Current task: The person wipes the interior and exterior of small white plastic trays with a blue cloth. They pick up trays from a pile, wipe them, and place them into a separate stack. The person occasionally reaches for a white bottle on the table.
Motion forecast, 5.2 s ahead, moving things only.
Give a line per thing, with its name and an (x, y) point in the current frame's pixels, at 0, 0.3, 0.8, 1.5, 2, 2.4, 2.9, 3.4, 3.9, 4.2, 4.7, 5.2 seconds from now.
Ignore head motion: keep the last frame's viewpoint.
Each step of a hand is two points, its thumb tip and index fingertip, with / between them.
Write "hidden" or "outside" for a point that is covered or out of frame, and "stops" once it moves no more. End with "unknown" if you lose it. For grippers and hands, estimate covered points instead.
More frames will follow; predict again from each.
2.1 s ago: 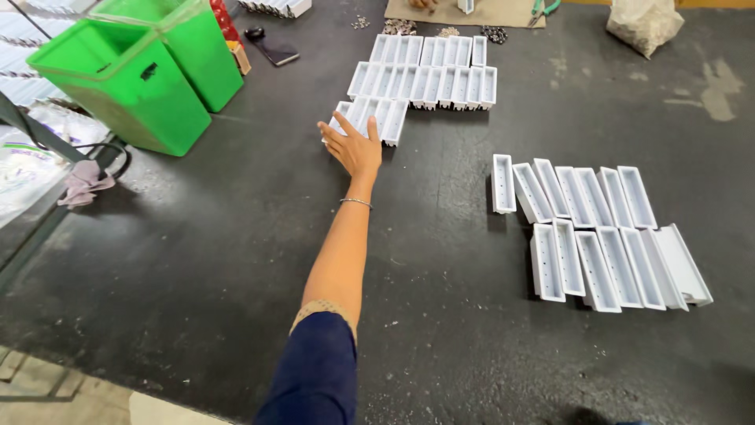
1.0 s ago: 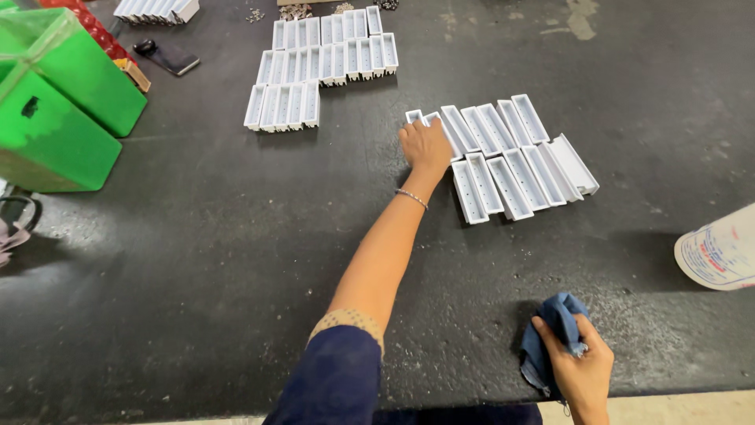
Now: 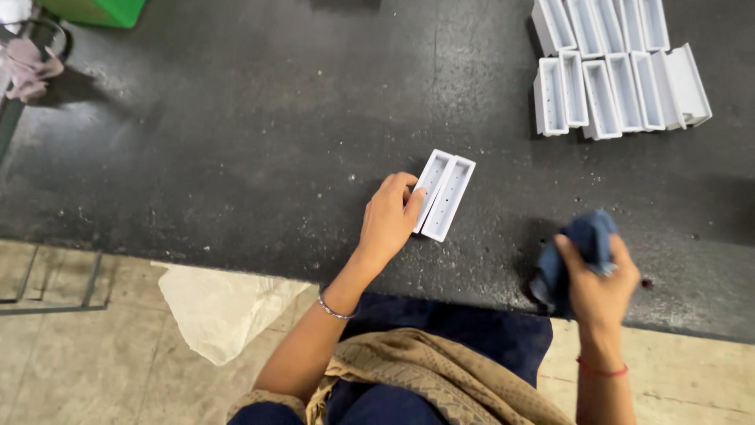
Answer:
blue cloth: (576, 257) (510, 239) (470, 235) (468, 274) (521, 238) (506, 227) (495, 229) (476, 144) (500, 261) (524, 242) (467, 178) (458, 131)
small white plastic tray: (429, 189) (372, 170) (365, 166) (365, 166) (365, 166) (365, 166) (365, 166) (365, 166) (365, 166) (369, 162) stops
small white plastic tray: (449, 198) (450, 202) (458, 199) (464, 202) (458, 198) (458, 200) (458, 194) (461, 193) (460, 189) (459, 189) (431, 152) (382, 90)
left hand: (421, 190)/(413, 181) (371, 176)/(361, 162) (448, 200)/(450, 175) (449, 198)/(458, 180) (467, 192)/(463, 165) (469, 194)/(464, 163) (454, 184)/(431, 149) (453, 183)/(437, 148) (451, 176)/(427, 144) (353, 169)/(346, 151) (338, 183)/(332, 170) (361, 172)/(350, 159)
right hand: (559, 239)/(575, 234) (495, 231)/(506, 222) (453, 229)/(473, 221) (458, 270)/(465, 261) (501, 230)/(516, 225) (488, 221)/(509, 217) (474, 229)/(491, 213) (456, 145)/(473, 129) (482, 261)/(494, 251) (503, 235)/(517, 225) (446, 171)/(467, 156) (442, 118)/(456, 111)

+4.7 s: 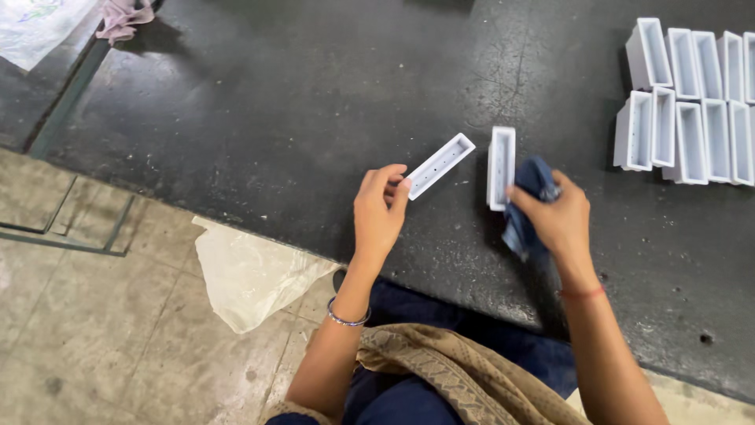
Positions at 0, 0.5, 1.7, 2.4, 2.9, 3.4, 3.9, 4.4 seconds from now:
blue cloth: (531, 201) (533, 153) (521, 174) (580, 250) (548, 188) (557, 251) (531, 217) (529, 196)
small white plastic tray: (439, 166) (439, 168) (491, 210) (506, 210) (513, 208) (510, 219) (502, 205) (505, 207)
small white plastic tray: (501, 169) (468, 100) stops
left hand: (405, 182)/(402, 168) (427, 176)/(418, 161) (484, 218)/(477, 178) (500, 208)/(508, 180) (522, 216)/(519, 188) (503, 214)/(517, 182) (499, 212)/(483, 170) (499, 209)/(486, 171)
right hand: (511, 189)/(533, 179) (520, 138)/(534, 133) (502, 171)/(518, 157) (560, 240)/(574, 233) (531, 193)/(551, 179) (539, 247)/(556, 222) (510, 214)/(529, 197) (509, 191)/(526, 178)

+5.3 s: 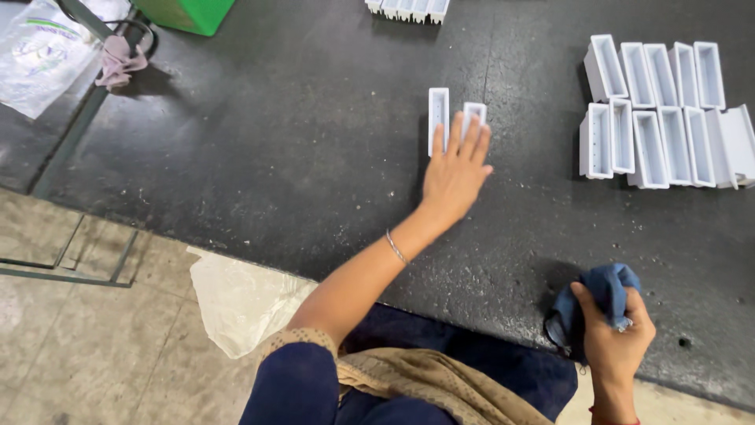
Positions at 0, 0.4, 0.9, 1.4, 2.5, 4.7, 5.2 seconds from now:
blue cloth: (596, 301) (590, 300) (585, 305) (584, 304) (581, 296) outside outside
small white plastic tray: (472, 133) (464, 121) (488, 41) outside outside stops
small white plastic tray: (438, 120) (443, 117) (470, 38) outside outside stops
small white plastic tray: (597, 141) (597, 141) (597, 141) (597, 141) (592, 132) (466, 202) (466, 202)
small white plastic tray: (622, 135) (622, 135) (622, 135) (622, 135) (618, 139) (519, 227) (519, 227)
left hand: (492, 171)/(486, 128) (464, 155)/(460, 119) (486, 68)/(484, 33) outside (597, 179)/(602, 171) (416, 220)/(408, 194) (414, 219)/(408, 193)
right hand: (579, 287)/(593, 295) (574, 287)/(587, 294) (571, 292)/(586, 296) (561, 297)/(575, 298) (565, 284)/(580, 283) outside outside

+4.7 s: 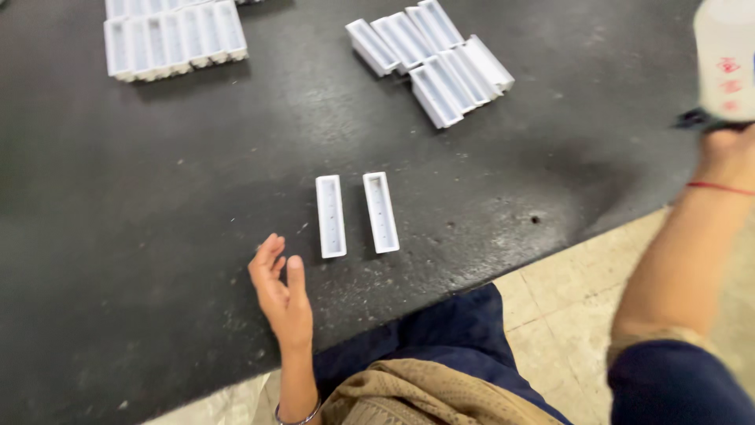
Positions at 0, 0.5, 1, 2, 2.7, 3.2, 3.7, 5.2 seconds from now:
blue cloth: (704, 120) (752, 25) (638, 73) (423, 165) (403, 229) (405, 246) (467, 205) (399, 227)
small white plastic tray: (330, 216) (330, 216) (333, 215) (280, 216) stops
small white plastic tray: (380, 213) (380, 213) (380, 213) (380, 213) (392, 205) (395, 205) (370, 225) (377, 218)
white bottle with printed label: (727, 59) (649, 62) (576, 110) (560, 119) stops
left hand: (296, 259)/(274, 240) (294, 260)/(273, 239) (320, 218)/(297, 202) (420, 247)/(362, 210) (396, 246)/(382, 227) (396, 246)/(383, 227) (328, 244)/(327, 202) (370, 212)/(350, 185)
right hand: (711, 86)/(731, 76) (712, 47)/(735, 36) (555, 76)/(567, 55) (423, 183)/(414, 163) (414, 240)/(403, 225) (415, 257)/(403, 245) (460, 209)/(459, 199) (409, 237)/(397, 227)

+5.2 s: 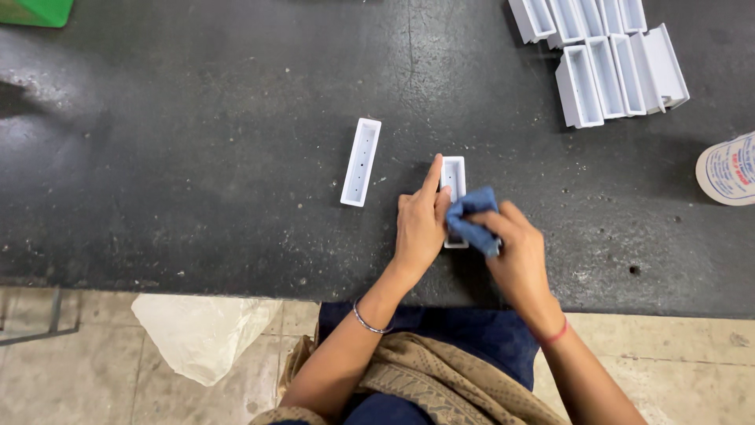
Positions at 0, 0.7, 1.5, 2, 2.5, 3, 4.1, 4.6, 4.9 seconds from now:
blue cloth: (473, 218) (482, 262) (504, 166) (559, 196) (557, 191) (503, 181) (508, 260) (564, 226) (518, 198)
small white plastic tray: (361, 162) (361, 162) (361, 162) (361, 162) (361, 162) (419, 195) (438, 202) (439, 215) (441, 226)
small white plastic tray: (454, 201) (454, 201) (481, 196) (471, 136) (318, 71) (312, 82) stops
left hand: (448, 190)/(438, 155) (455, 186)/(445, 150) (484, 211)/(480, 178) (480, 142)/(475, 109) (331, 82)/(301, 52) (436, 216)/(401, 175) (427, 184)/(428, 145) (418, 213)/(422, 207) (430, 224)/(429, 205)
right hand: (479, 233)/(471, 218) (490, 281)/(473, 265) (511, 179)/(501, 169) (547, 187)/(555, 191) (546, 188)/(553, 188) (492, 183)/(500, 171) (509, 277)/(496, 262) (548, 230)/(557, 221) (502, 206)/(509, 190)

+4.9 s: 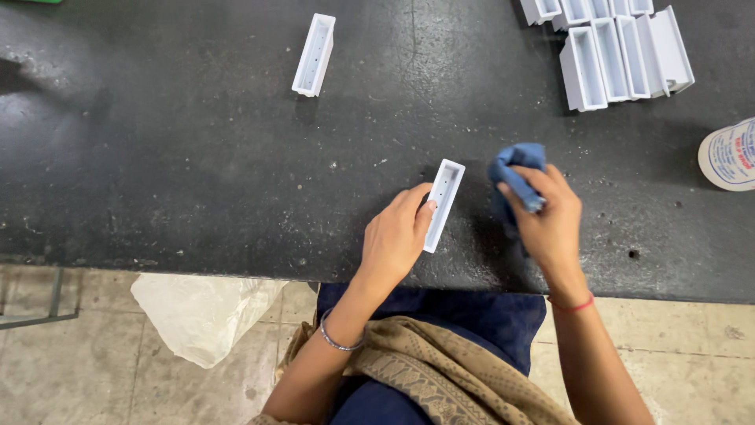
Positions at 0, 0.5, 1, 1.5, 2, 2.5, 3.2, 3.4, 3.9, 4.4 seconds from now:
blue cloth: (518, 179) (462, 194) (468, 179) (475, 283) (476, 260) (570, 228) (577, 224) (576, 224) (576, 224) (569, 229)
small white plastic tray: (440, 205) (442, 206) (439, 203) (445, 201) (445, 200) (446, 201) (355, 73) (342, 58) (334, 63) (346, 44)
small white plastic tray: (314, 54) (314, 54) (314, 54) (314, 54) (314, 54) (314, 54) (314, 54) (315, 51) (312, 53) (324, 32)
left hand: (430, 205)/(429, 186) (434, 199)/(437, 174) (434, 198)/(437, 168) (442, 205)/(411, 169) (444, 204)/(408, 165) (446, 206)/(399, 163) (366, 128)/(376, 83) (348, 109)/(363, 64) (388, 170)/(391, 127) (350, 92)/(350, 49)
right hand: (502, 188)/(509, 172) (472, 214)/(459, 190) (470, 194)/(462, 175) (474, 304)/(466, 276) (479, 278)/(469, 248) (554, 226)/(563, 217) (569, 225)/(578, 220) (566, 225)/(575, 218) (565, 229)/(570, 224) (556, 227)/(562, 222)

